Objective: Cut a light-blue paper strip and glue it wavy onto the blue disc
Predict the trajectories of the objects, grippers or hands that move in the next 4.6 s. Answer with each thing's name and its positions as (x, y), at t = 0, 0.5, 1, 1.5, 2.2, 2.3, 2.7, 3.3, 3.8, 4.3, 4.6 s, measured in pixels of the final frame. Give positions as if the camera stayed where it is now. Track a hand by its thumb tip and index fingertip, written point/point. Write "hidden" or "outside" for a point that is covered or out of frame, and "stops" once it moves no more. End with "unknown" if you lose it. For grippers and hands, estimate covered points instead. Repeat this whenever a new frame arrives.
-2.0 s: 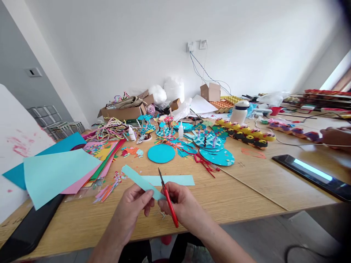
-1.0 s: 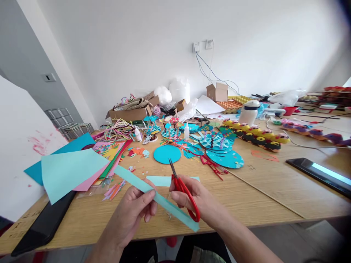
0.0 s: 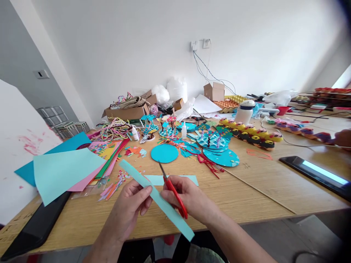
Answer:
narrow light-blue paper strip: (156, 196) (160, 204) (158, 206) (158, 206) (158, 209) (157, 208) (157, 209) (158, 209) (160, 210) (151, 190) (149, 188)
red-handled scissors: (173, 190) (173, 210) (169, 210) (169, 209) (167, 207) (167, 207) (167, 206) (167, 207) (167, 205) (175, 197) (179, 194)
left hand: (154, 188)/(153, 191) (153, 187)/(152, 189) (153, 190)/(152, 190) (152, 190)/(152, 190) (155, 194)/(155, 193) (155, 195)/(154, 194) (156, 195)/(154, 195) (157, 196)/(157, 195) (158, 195)/(156, 195) (149, 181)/(145, 182) (143, 178)/(140, 179)
right hand: (162, 193)/(168, 195) (164, 201)/(176, 216) (166, 205)/(175, 215) (167, 208)/(178, 217) (165, 205)/(173, 210) (165, 205)/(172, 210) (166, 207)/(174, 213) (165, 206)/(172, 211) (165, 201)/(172, 210) (165, 212)/(171, 203) (167, 207)/(172, 200)

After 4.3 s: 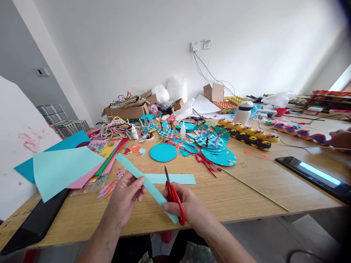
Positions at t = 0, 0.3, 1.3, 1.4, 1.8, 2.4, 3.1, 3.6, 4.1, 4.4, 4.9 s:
narrow light-blue paper strip: (149, 186) (147, 185) (156, 155) (156, 153) (140, 152) (149, 162) (145, 165) stops
wide light-blue paper strip: (169, 178) (169, 178) (169, 178) (169, 178) (169, 178) (169, 178) (176, 176) (170, 172) (189, 170) (200, 173) (197, 178)
red-handled scissors: (172, 193) (176, 191) (174, 144) (176, 140) (175, 156) (213, 184) (218, 178) stops
thin light-blue paper trimmings: hidden (165, 205) (165, 205) (165, 205) (165, 205) (165, 205) (165, 205) (161, 191) (160, 183) stops
left hand: (147, 178)/(144, 179) (142, 175)/(139, 176) (150, 160)/(146, 162) (150, 157)/(145, 160) (147, 145)/(150, 149) (150, 165)/(156, 162) (163, 179)/(169, 181) (156, 231)/(173, 200) (153, 179)/(156, 177) (159, 189)/(159, 183) (156, 180)/(159, 185)
right hand: (162, 207)/(168, 199) (164, 203)/(170, 197) (171, 149)/(170, 148) (171, 145)/(172, 143) (175, 159)/(175, 158) (214, 182)/(216, 188) (190, 179)/(187, 176) (192, 178)/(190, 177) (206, 174)/(207, 171) (216, 179)/(218, 176) (216, 184)/(215, 181)

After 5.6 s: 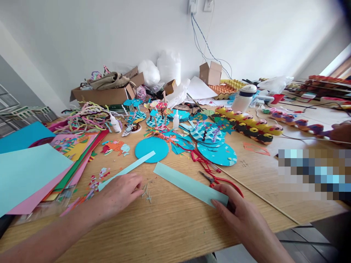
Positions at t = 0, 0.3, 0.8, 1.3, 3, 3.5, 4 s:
thin light-blue paper trimmings: (147, 193) (149, 195) (149, 194) (153, 196) (153, 139) (166, 127) hidden
left hand: (142, 189)/(138, 195) (151, 199)/(146, 196) (144, 193)/(147, 200) (145, 189)/(144, 198) (150, 139)/(149, 143) (167, 127)/(166, 124) (182, 172)/(183, 169)

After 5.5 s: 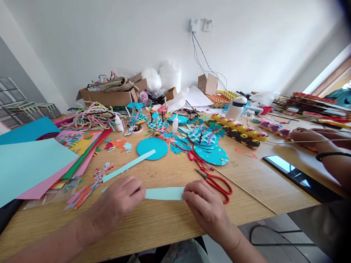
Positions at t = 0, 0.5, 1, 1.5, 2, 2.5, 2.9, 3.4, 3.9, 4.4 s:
wide light-blue paper strip: (164, 194) (157, 198) (157, 198) (154, 199) (152, 199) (153, 201) (157, 201) (157, 196) (144, 201) (148, 185)
left hand: (140, 192)/(143, 198) (136, 196)/(133, 205) (147, 197)/(143, 199) (148, 193)/(144, 200) (141, 193)/(139, 202) (136, 196)/(143, 199) (131, 200)/(144, 201) (149, 204)/(149, 204) (156, 186)/(157, 194) (140, 167)/(141, 164)
right hand: (188, 195)/(181, 201) (178, 195)/(178, 202) (168, 197)/(168, 193) (162, 195)/(164, 197) (163, 197)/(164, 200) (168, 202)/(170, 204) (177, 204)/(173, 201) (181, 191)/(169, 192) (169, 165)/(163, 157) (148, 197)/(149, 199)

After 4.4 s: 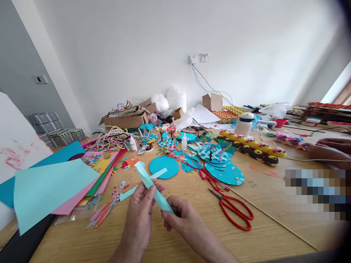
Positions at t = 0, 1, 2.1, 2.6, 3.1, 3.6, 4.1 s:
wide light-blue paper strip: (163, 203) (168, 205) stops
left hand: (156, 185)/(157, 183) (144, 192)/(133, 184) (145, 198)/(144, 203) (147, 199)/(146, 205) (149, 199)/(146, 205) (149, 201)/(149, 207) (149, 203)/(149, 208)
right hand: (164, 216)/(165, 218) (168, 212)/(170, 219) (171, 212)/(174, 220) (163, 210)/(166, 218) (162, 211)/(163, 217) (161, 209)/(162, 216) (161, 210)/(160, 217)

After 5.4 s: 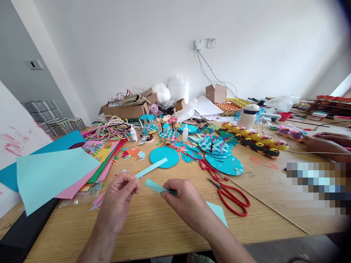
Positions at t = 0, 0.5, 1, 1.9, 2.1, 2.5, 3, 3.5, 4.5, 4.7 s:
wide light-blue paper strip: (170, 192) (168, 194) (168, 195) (166, 193) (166, 193) (165, 192) (165, 191) (164, 191) (165, 198) (165, 198)
left hand: (141, 181)/(137, 186) (151, 187)/(149, 184) (150, 192)/(148, 193) (147, 187)/(146, 193) (148, 187)/(147, 193) (149, 188)/(147, 193) (151, 191)/(151, 192) (151, 190)/(151, 196) (154, 200)/(154, 205) (154, 196)/(153, 203)
right hand: (164, 194)/(162, 199) (160, 196)/(158, 202) (162, 197)/(162, 203) (158, 196)/(160, 203) (159, 195)/(161, 202) (156, 193)/(154, 200) (158, 192)/(155, 200) (157, 193)/(153, 200) (169, 199)/(165, 195) (171, 201)/(167, 198)

